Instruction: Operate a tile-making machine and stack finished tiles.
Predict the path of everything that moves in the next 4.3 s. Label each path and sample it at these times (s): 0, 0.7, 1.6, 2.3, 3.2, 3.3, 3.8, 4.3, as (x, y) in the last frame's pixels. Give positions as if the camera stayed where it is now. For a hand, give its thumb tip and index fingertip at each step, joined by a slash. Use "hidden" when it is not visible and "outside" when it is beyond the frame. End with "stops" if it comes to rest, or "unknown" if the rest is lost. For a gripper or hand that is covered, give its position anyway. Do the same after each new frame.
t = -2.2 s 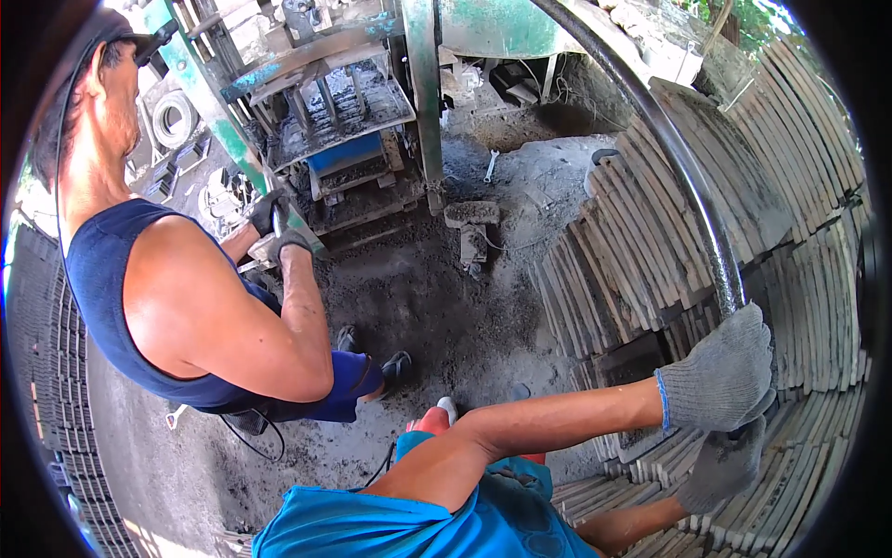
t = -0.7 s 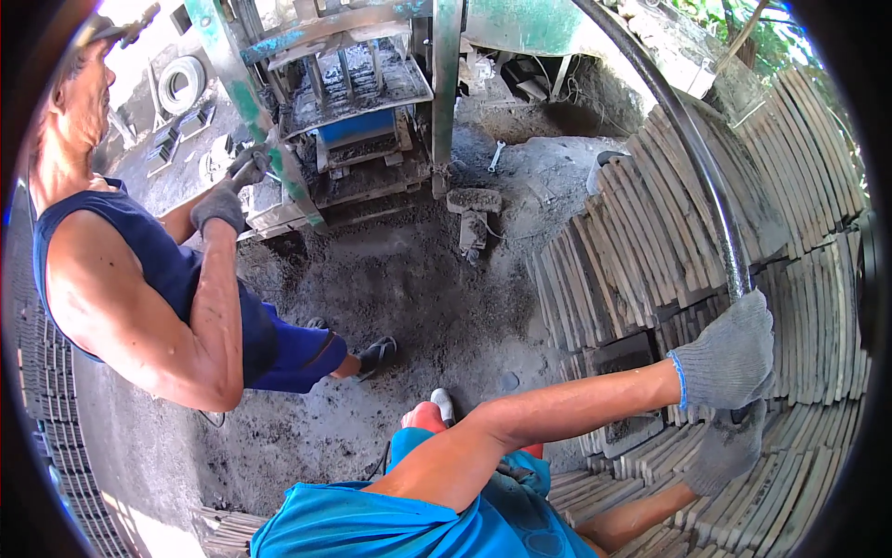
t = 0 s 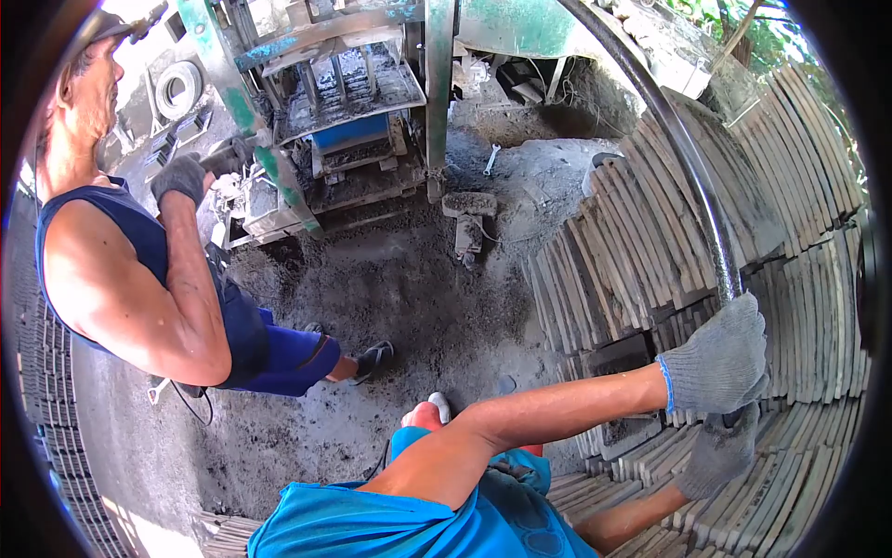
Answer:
long metal press lever: (683, 146) (679, 137) (684, 114) (664, 133) (604, 144) (597, 150) (690, 97) (655, 124)
left hand: (750, 383)/(734, 366) (755, 383)/(734, 368) (778, 385)/(763, 367) (750, 389)/(730, 379) (671, 373)/(651, 366) (659, 369)/(641, 362) (731, 400)/(717, 387) (739, 394)/(723, 378)
right hand: (722, 409)/(753, 398) (721, 407)/(751, 394) (747, 407)/(774, 398) (712, 400)/(745, 391) (636, 393)/(656, 376) (625, 390)/(643, 374) (758, 439)/(786, 416) (691, 412)/(718, 394)

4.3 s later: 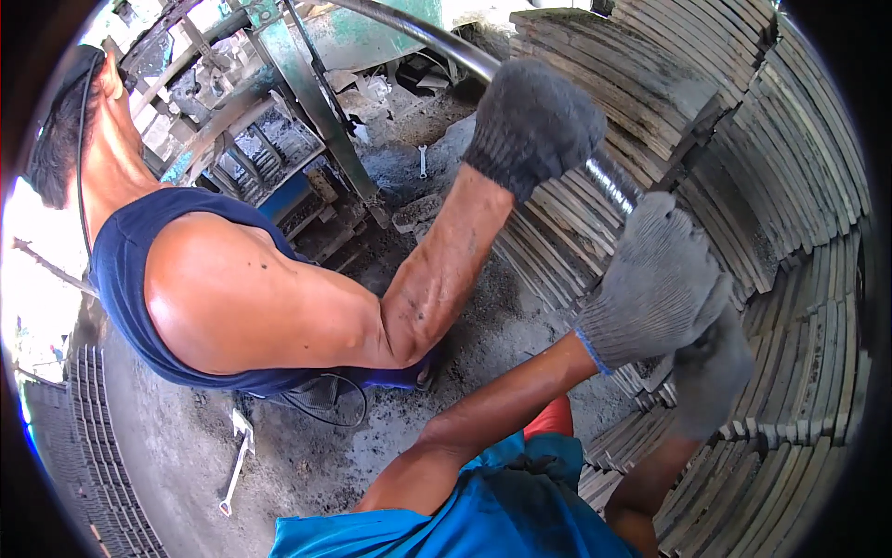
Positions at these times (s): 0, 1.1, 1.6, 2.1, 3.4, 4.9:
long metal press lever: (471, 59) (474, 59) (540, 102) (551, 107) (543, 97) (532, 122)
left hand: (720, 289)/(693, 279) (704, 304)/(689, 292) (711, 308)/(710, 278) (709, 291)/(722, 276) (698, 295)/(711, 258) (698, 311)/(709, 269)
right hand: (677, 330)/(702, 297) (689, 331)/(707, 301) (693, 340)/(718, 308) (701, 345)/(736, 303) (687, 342)/(730, 314) (697, 372)/(732, 356)

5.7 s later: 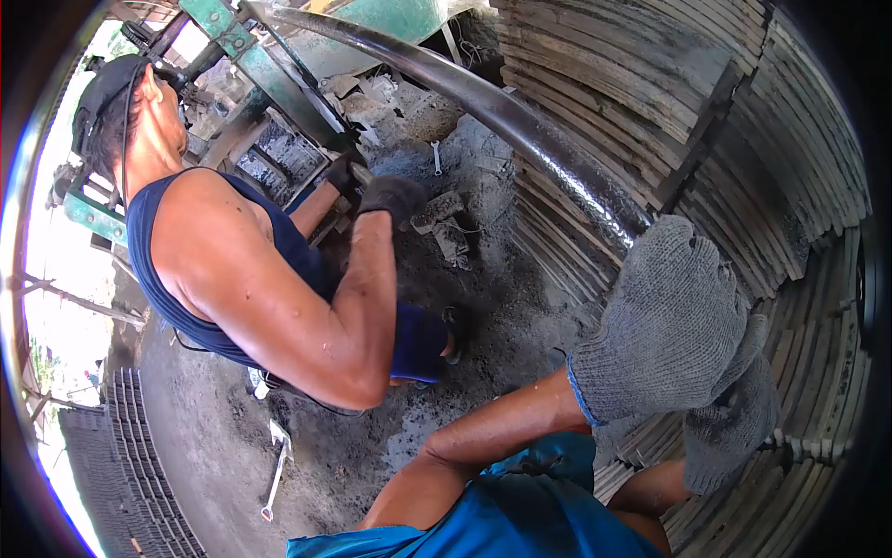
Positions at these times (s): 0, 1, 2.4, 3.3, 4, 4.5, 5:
long metal press lever: (523, 126) hidden (518, 130) (526, 126) (444, 65) (467, 64) (465, 46)

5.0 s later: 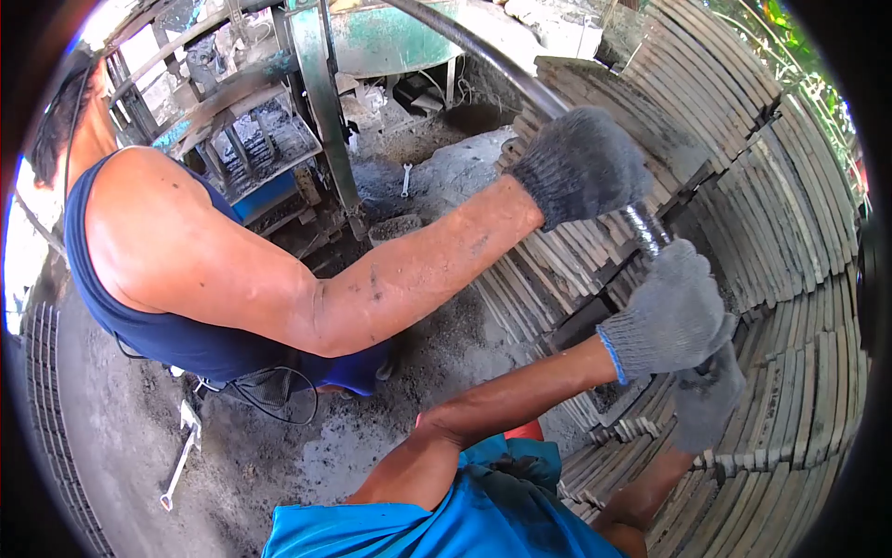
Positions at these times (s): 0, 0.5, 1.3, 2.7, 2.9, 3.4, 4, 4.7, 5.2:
long metal press lever: (544, 98) (553, 110) (636, 135) (541, 142) (533, 134) (600, 132) (546, 143) (539, 132) (618, 107)
left hand: (719, 329)/(693, 320) (719, 334)/(699, 322) (762, 319)/(746, 299) (680, 345)/(667, 331) (664, 344)/(652, 330) (739, 331)/(731, 305) (673, 355)/(677, 328) (678, 345)/(672, 332) (608, 435)/(617, 422)
right hand: (681, 358)/(715, 322) (685, 370)/(718, 334) (753, 363)/(773, 331) (658, 370)/(686, 340) (650, 374)/(675, 339) (718, 375)/(750, 341) (651, 384)/(683, 353) (665, 381)/(692, 351) (755, 370)/(776, 357)

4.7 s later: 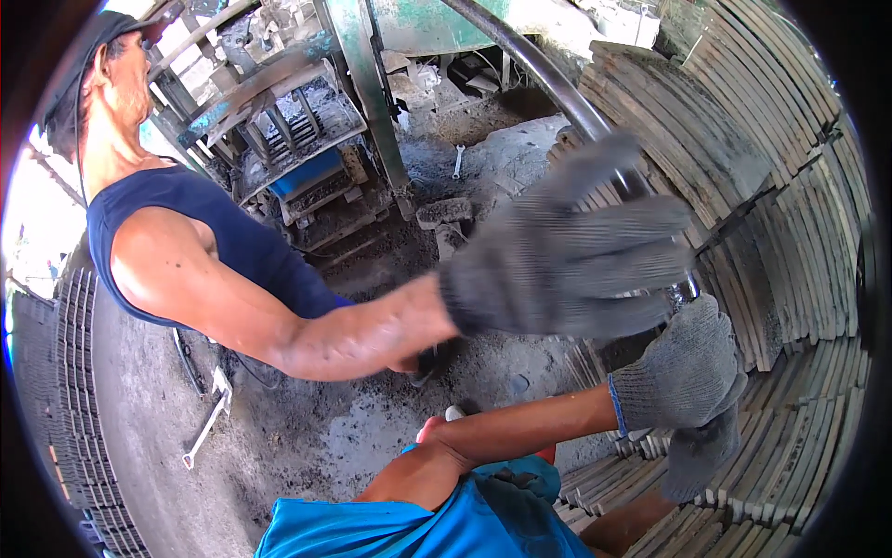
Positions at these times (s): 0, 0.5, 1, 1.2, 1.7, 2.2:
long metal press lever: (592, 126) (679, 105) hidden hidden hidden hidden
left hand: (714, 385)/(711, 370) (623, 473)/(635, 461) (465, 440)/(462, 437) (462, 457)/(460, 454) (423, 465)/(425, 462) (331, 463)/(334, 463)
right hand: (694, 418)/(728, 392) (785, 431)/(807, 419) (647, 384)/(654, 377) (548, 416)/(554, 410) (514, 502)/(518, 502) (446, 496)/(447, 493)

